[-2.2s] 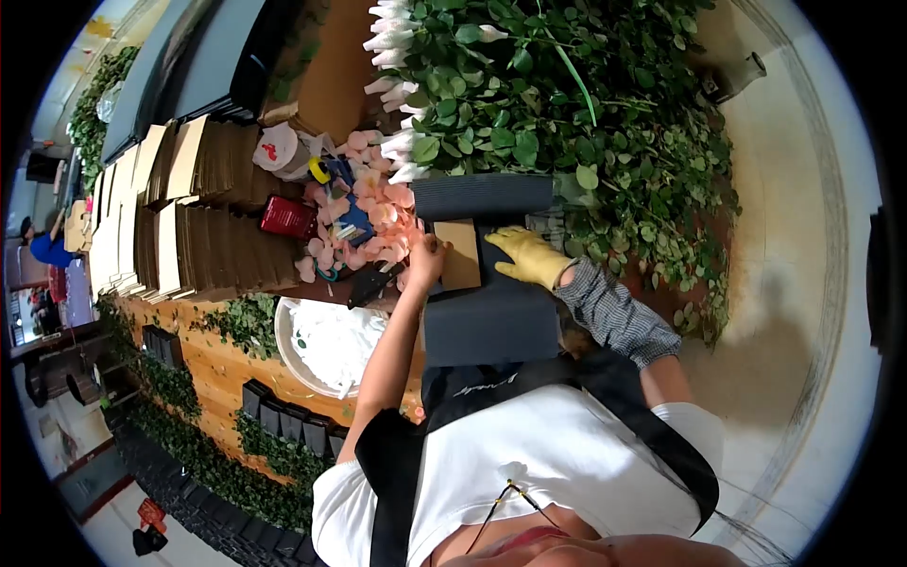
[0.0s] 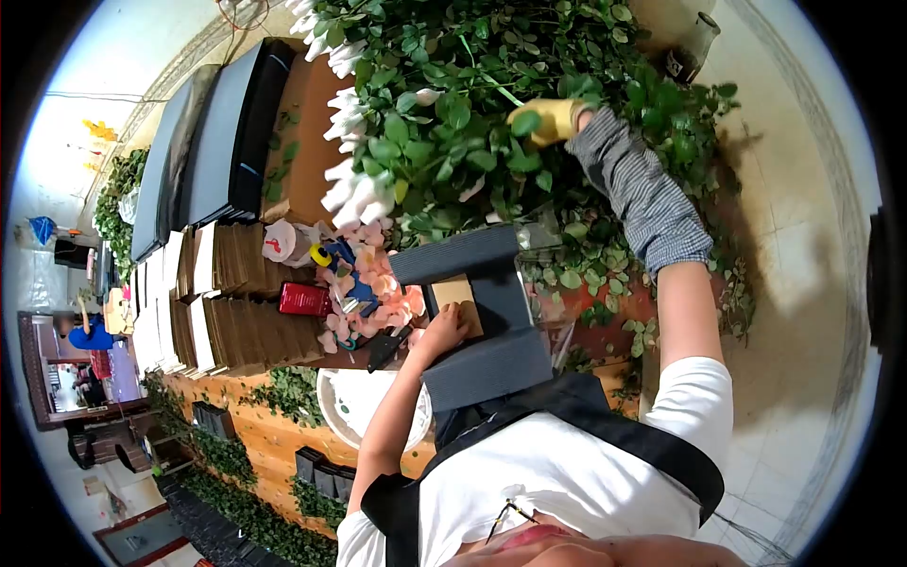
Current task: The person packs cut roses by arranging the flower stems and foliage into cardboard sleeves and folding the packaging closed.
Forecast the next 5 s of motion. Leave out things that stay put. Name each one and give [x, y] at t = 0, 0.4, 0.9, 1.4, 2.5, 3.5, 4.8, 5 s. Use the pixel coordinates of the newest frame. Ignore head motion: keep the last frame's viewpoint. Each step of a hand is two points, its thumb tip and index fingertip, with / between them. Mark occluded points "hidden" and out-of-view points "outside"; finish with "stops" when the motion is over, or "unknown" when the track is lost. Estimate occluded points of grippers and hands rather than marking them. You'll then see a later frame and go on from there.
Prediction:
pink rose with leafy stem: [510, 173] [510, 173] [538, 157] [491, 295] [511, 316] stops
pink rose with leafy stem: hidden hidden hidden hidden [452, 91] [528, 302] stops
left hand: [469, 324]/[458, 310] [469, 325]/[458, 313] [467, 323]/[457, 314] [449, 300]/[453, 312] [469, 332]/[469, 319] [467, 334]/[465, 304] [462, 324]/[464, 300] [462, 324]/[465, 301]
right hand: [522, 132]/[508, 119] [512, 131]/[508, 114] [606, 127]/[595, 109] [600, 274]/[590, 273] [572, 107]/[545, 86] [594, 315]/[587, 299] [535, 218]/[532, 194] [538, 206]/[537, 197]

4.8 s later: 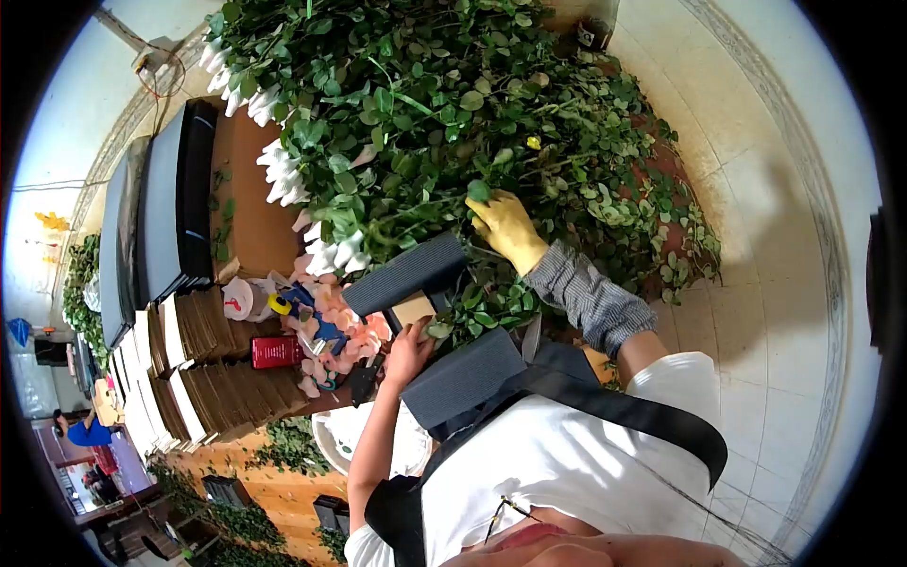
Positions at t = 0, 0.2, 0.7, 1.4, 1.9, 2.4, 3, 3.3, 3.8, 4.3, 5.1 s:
pink rose with leafy stem: hidden hidden hidden [424, 225] [421, 229] [466, 299] [460, 299] [460, 299] [460, 299] [460, 299] hidden
pink rose with leafy stem: hidden hidden hidden hidden hidden hidden hidden hidden [399, 175] [427, 157] [484, 291]
right hand: [474, 218]/[466, 196] [475, 206]/[471, 197] [480, 222]/[474, 214] [466, 203]/[462, 198] [526, 179]/[512, 163] [540, 280]/[540, 281] [553, 287]/[540, 282] [534, 259]/[524, 248] [458, 143]/[448, 133] [546, 107]/[531, 98] [548, 265]/[544, 247]

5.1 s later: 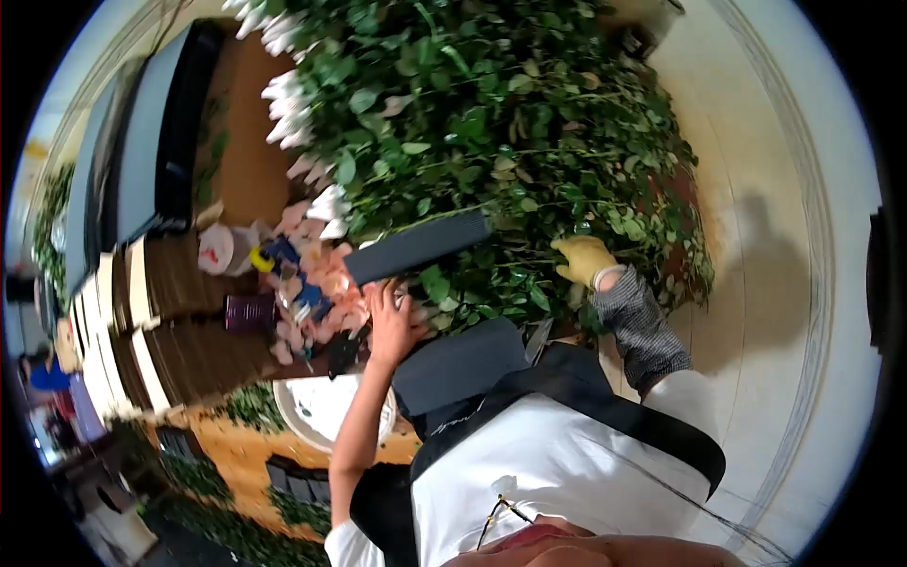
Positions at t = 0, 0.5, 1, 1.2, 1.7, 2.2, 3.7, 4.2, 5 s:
pink rose with leafy stem: [489, 276] [433, 279] [424, 279] [442, 273] [471, 264] stops
pink rose with leafy stem: hidden hidden hidden hidden hidden [432, 125] [471, 257] stops
left hand: [422, 325]/[408, 297] [421, 327]/[407, 297] [420, 324]/[407, 292] [420, 322]/[410, 291] [421, 322]/[410, 298] [420, 324]/[408, 296] [423, 324]/[406, 306] [421, 323]/[405, 305] [370, 338]/[368, 332]
right hand: [560, 262]/[558, 242] [472, 313]/[447, 296] [456, 296]/[451, 277] [467, 275]/[464, 262] [606, 284]/[607, 260] [506, 106]/[502, 106] [568, 228]/[557, 196] [627, 82]/[629, 69] [545, 281]/[543, 249]

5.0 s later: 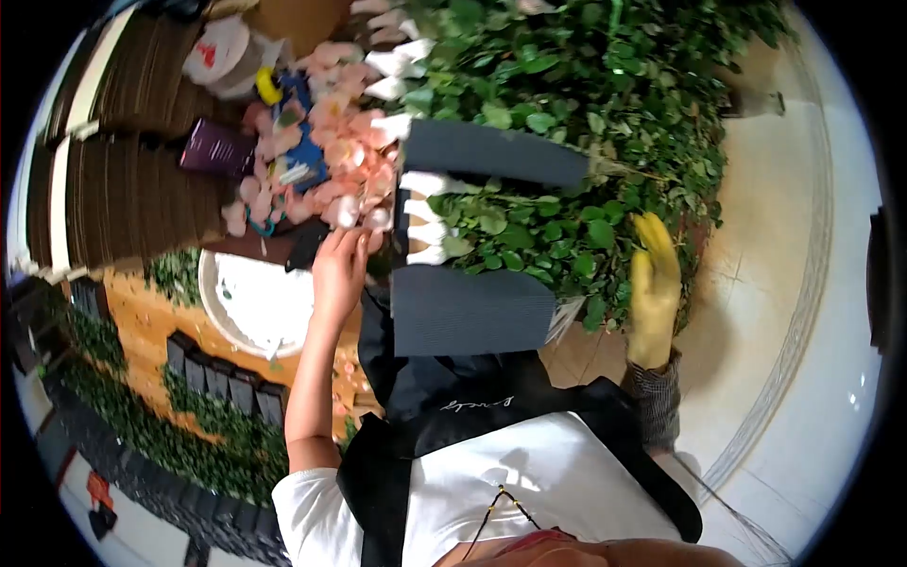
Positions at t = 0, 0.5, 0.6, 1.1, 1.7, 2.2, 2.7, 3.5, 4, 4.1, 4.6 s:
pink rose with leafy stem: [475, 261] [466, 253] [463, 253] stops
pink rose with leafy stem: [482, 238] [482, 238] [482, 238] [480, 240] [453, 233] stops
pink rose with leafy stem: [482, 217] [482, 217] [482, 217] [482, 217] [470, 214] [462, 211] stops
pink rose with leafy stem: [492, 201] [492, 201] [492, 201] [492, 201] [492, 201] [492, 201] [496, 200] [469, 191] [452, 187] stops
pink rose with leafy stem: [489, 194] [489, 194] [489, 194] [489, 194] [489, 194] [489, 194] [467, 197] [439, 184] stops
white foam bud nets: [427, 255] [428, 252] [429, 252] [426, 230] [393, 217] [356, 232] [353, 200] [339, 195] [221, 327] hidden hidden
left hand: [368, 238]/[367, 230] [419, 262]/[410, 253] [416, 261]/[409, 256] [421, 238]/[402, 233] [412, 226]/[394, 216] [365, 226]/[357, 228] [372, 206]/[369, 206] [340, 220]/[336, 219] [232, 318]/[204, 330] [241, 313]/[218, 321] [426, 217]/[415, 193]
right hand: [629, 267]/[637, 234] [459, 256]/[475, 249] [462, 253]/[474, 249] [462, 241]/[469, 229] [458, 224]/[459, 206] [465, 219]/[465, 205] [475, 199]/[479, 187] [473, 197]/[478, 188] [482, 199]/[480, 187] [484, 200]/[481, 186] [476, 204]/[483, 183]

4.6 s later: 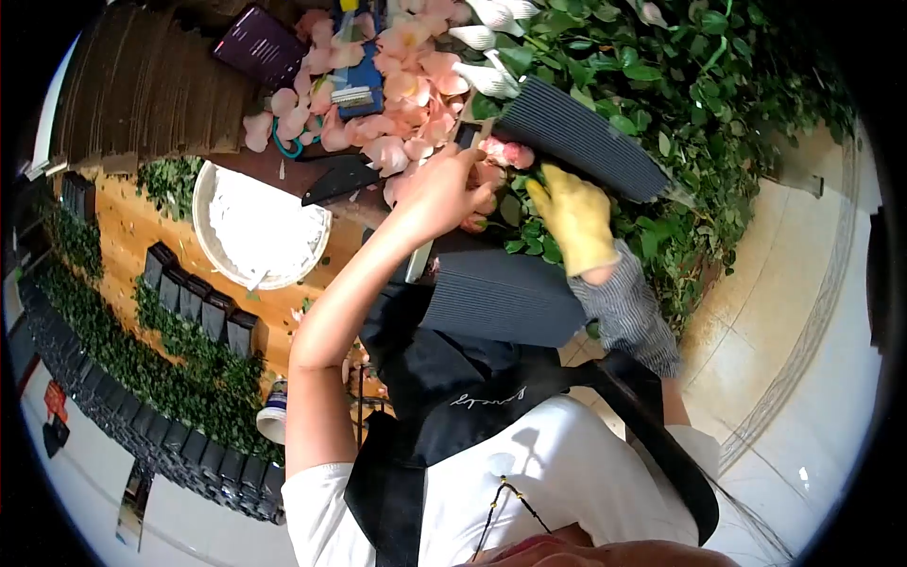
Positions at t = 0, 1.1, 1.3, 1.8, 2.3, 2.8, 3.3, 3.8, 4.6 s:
pink rose with leafy stem: [517, 210] [609, 275] [605, 262] [583, 230] [581, 232] [513, 209] [493, 206] [489, 205] [503, 213]
pink rose with leafy stem: [531, 163] [531, 163] [531, 163] [531, 163] [531, 163] [531, 163] [531, 163] [531, 163] [509, 162]
left hand: [485, 184]/[478, 155] [590, 287]/[608, 267] [578, 277]/[585, 265] [474, 197]/[466, 160] [548, 225]/[555, 213] [381, 173]/[368, 148] [443, 192]/[449, 189] [467, 220]/[478, 195] [470, 189]/[465, 165]
right hand: [536, 185]/[548, 166] [590, 287]/[592, 250] [594, 281]/[598, 245] [593, 257]/[599, 210] [586, 244]/[584, 213] [535, 194]/[546, 163] [490, 228]/[505, 207] [489, 221]/[499, 200] [512, 186]/[517, 177]

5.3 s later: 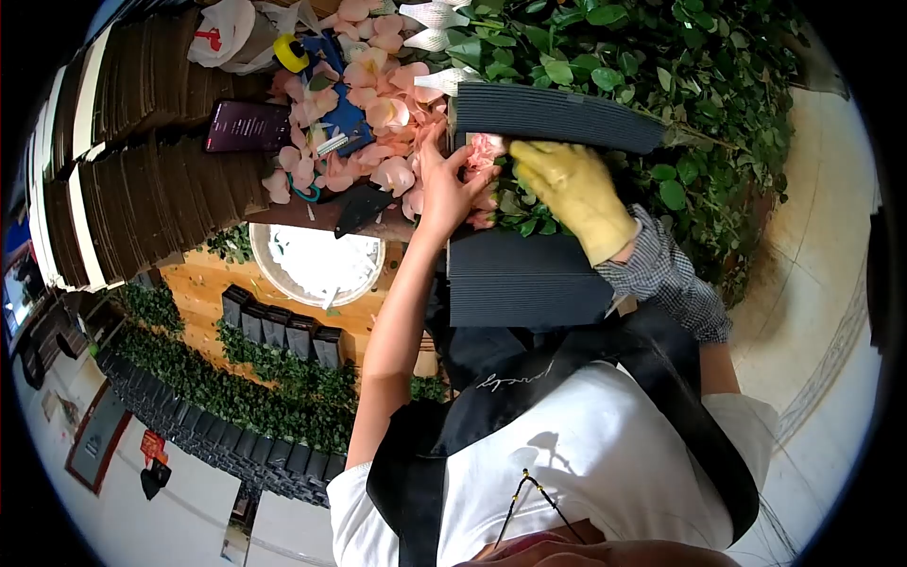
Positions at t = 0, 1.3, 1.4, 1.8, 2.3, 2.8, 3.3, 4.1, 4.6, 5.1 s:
black corrugated wrapping sheet: hidden hidden hidden hidden outside [556, 126] [543, 86] [545, 84] [556, 88] [579, 79]
brown cardboard card: hidden [85, 230] [85, 230] [85, 230] [85, 230] [85, 230] [85, 230] [83, 221] [383, 247] [492, 186]
left hand: [493, 171]/[473, 147] [502, 185]/[501, 194] [503, 187]/[501, 195] [505, 184]/[501, 194] [490, 196]/[494, 182] [464, 191]/[438, 204] [469, 201]/[449, 209] [96, 236]/[57, 228] [350, 244]/[352, 233] [480, 178]/[459, 186]

